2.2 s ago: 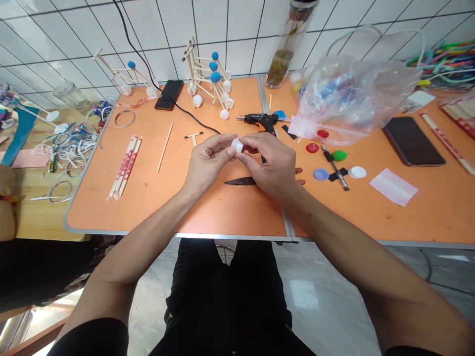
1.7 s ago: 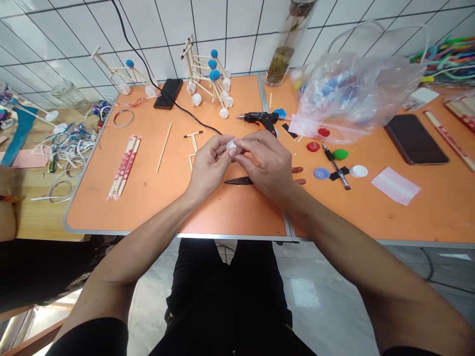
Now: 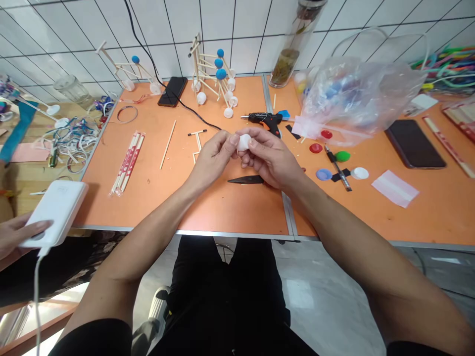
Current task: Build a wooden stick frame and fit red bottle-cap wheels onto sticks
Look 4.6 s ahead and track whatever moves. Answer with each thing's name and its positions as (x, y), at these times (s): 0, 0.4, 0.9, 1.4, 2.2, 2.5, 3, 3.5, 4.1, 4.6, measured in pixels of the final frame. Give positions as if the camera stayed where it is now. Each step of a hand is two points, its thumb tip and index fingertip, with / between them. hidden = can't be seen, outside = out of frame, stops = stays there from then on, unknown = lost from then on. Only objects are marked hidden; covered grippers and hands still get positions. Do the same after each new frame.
translucent white bottle cap: (246, 141) (242, 141) (239, 145) (237, 147) (245, 144) stops
left hand: (246, 135)/(236, 152) (252, 148)/(239, 148) (240, 152)/(243, 144) (234, 154)/(245, 146) (247, 148)/(241, 140) stops
right hand: (244, 142)/(236, 136) (241, 144)/(235, 138) (236, 149)/(232, 140) (238, 153)/(228, 143) (240, 152)/(234, 138) (241, 152)/(233, 138) (240, 151)/(232, 138) (240, 149)/(233, 140) stops

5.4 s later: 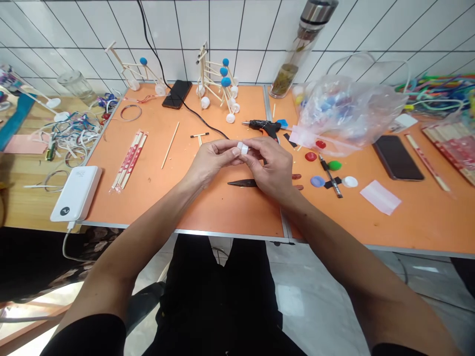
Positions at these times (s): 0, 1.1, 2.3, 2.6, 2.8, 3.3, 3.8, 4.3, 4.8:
left hand: (247, 150)/(245, 145) (248, 145)/(242, 149) (250, 138)/(241, 156) (249, 138)/(239, 157) (251, 140)/(240, 153) (251, 147)/(244, 147) (251, 148)/(246, 146) (251, 148)/(238, 147) (257, 153)/(239, 150)

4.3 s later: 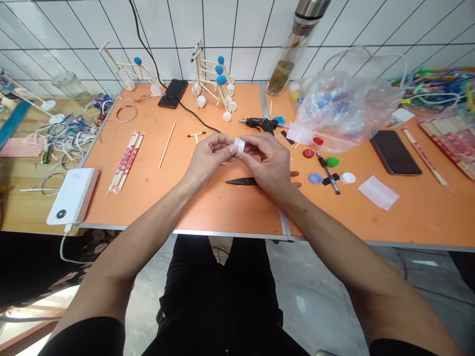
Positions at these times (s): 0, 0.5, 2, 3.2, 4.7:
translucent white bottle cap: (241, 145) (237, 144) (240, 149) (236, 157) (220, 155)
white bottle cap with hole: (348, 177) (348, 177) (348, 177) hidden (233, 143)
left hand: (247, 146)/(235, 145) (253, 151)/(236, 149) (245, 148)/(227, 148) (240, 147)/(241, 147) (228, 137)/(226, 142)
right hand: (235, 152)/(235, 141) (240, 153)/(234, 144) (236, 155)/(232, 147) (285, 155)/(280, 144) (232, 150)/(235, 147)

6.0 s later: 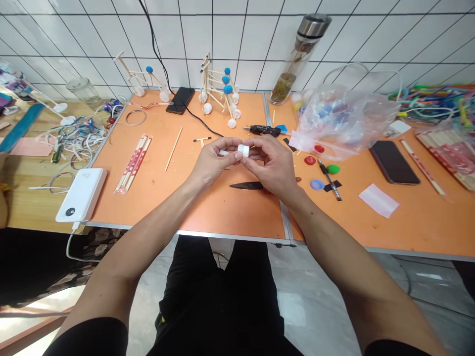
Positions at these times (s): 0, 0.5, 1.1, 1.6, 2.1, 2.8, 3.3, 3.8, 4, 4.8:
white bottle cap: (240, 150) (242, 151) (244, 149) (239, 152) (238, 153) (229, 149) (230, 147) (231, 148) (232, 147) (239, 150)
translucent white bottle cap: (223, 153) (225, 153) (225, 159) (223, 164) (224, 166) (221, 159) (223, 157) (224, 157) (226, 158) (244, 160)
white bottle cap with hole: (246, 151) (247, 152) (250, 149) (245, 152) (242, 155) (328, 154) (359, 175) stops
left hand: (251, 152)/(242, 145) (250, 152)/(241, 148) (240, 136)/(243, 148) (230, 128)/(242, 147) (241, 149)/(241, 151) (227, 146)/(232, 143) (227, 143)/(231, 141) (229, 144)/(230, 142) (229, 143)/(231, 142) (246, 152)/(241, 147)
right hand: (236, 156)/(239, 148) (236, 158)/(238, 148) (237, 157)/(243, 145) (235, 158)/(239, 151) (232, 159)/(237, 152) (321, 160)/(319, 157) (274, 153)/(266, 148) unknown

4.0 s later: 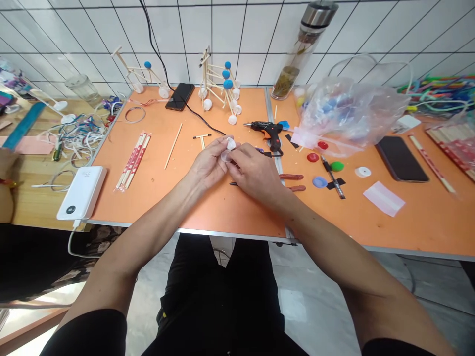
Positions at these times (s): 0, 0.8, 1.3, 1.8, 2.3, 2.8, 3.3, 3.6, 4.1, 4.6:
white bottle cap: (231, 144) (238, 147) (237, 148) (239, 150) (240, 150) (238, 152) (240, 153) (255, 163) (251, 168) (251, 168)
translucent white bottle cap: (225, 155) (245, 157) (246, 156) (247, 152) (245, 152) (242, 154) (241, 156) (258, 166) (254, 172) (254, 172)
left hand: (229, 140)/(230, 139) (246, 149)/(241, 144) (242, 149)/(240, 145) (246, 150)/(241, 147) (251, 154)/(240, 147) (251, 153)/(237, 148) (244, 149)/(236, 143) (212, 123)/(208, 121) (213, 127)/(210, 126) (214, 133)/(214, 129)
right hand: (232, 161)/(226, 164) (244, 158)/(245, 160) (242, 159)/(236, 150) (236, 154)/(235, 153) (238, 155)/(234, 151) (238, 156)/(231, 149) (240, 157)/(235, 152) (259, 165)/(254, 165) (339, 138)/(331, 140) (309, 160)/(308, 160)

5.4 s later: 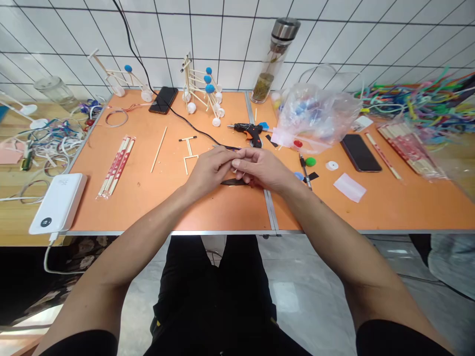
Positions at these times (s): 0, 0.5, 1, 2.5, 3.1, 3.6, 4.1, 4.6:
red bottle cap: (246, 157) (206, 161) (209, 164) (219, 145) stops
red bottle cap: (298, 143) (301, 142) (236, 161) (225, 146) (228, 147) (227, 148) (229, 145) (225, 145)
left hand: (234, 161)/(242, 160) (222, 126)/(221, 145) (215, 119)/(228, 147) (232, 153)/(222, 143) (231, 140)/(220, 144) (229, 140)/(218, 146) (228, 139)/(218, 144) (232, 144)/(216, 143)
right hand: (229, 161)/(235, 163) (298, 150)/(297, 149) (236, 167)/(233, 165) (215, 150)/(218, 146) (217, 153)/(221, 146) (216, 153)/(219, 146) (216, 151)/(221, 144) (220, 150)/(218, 144)

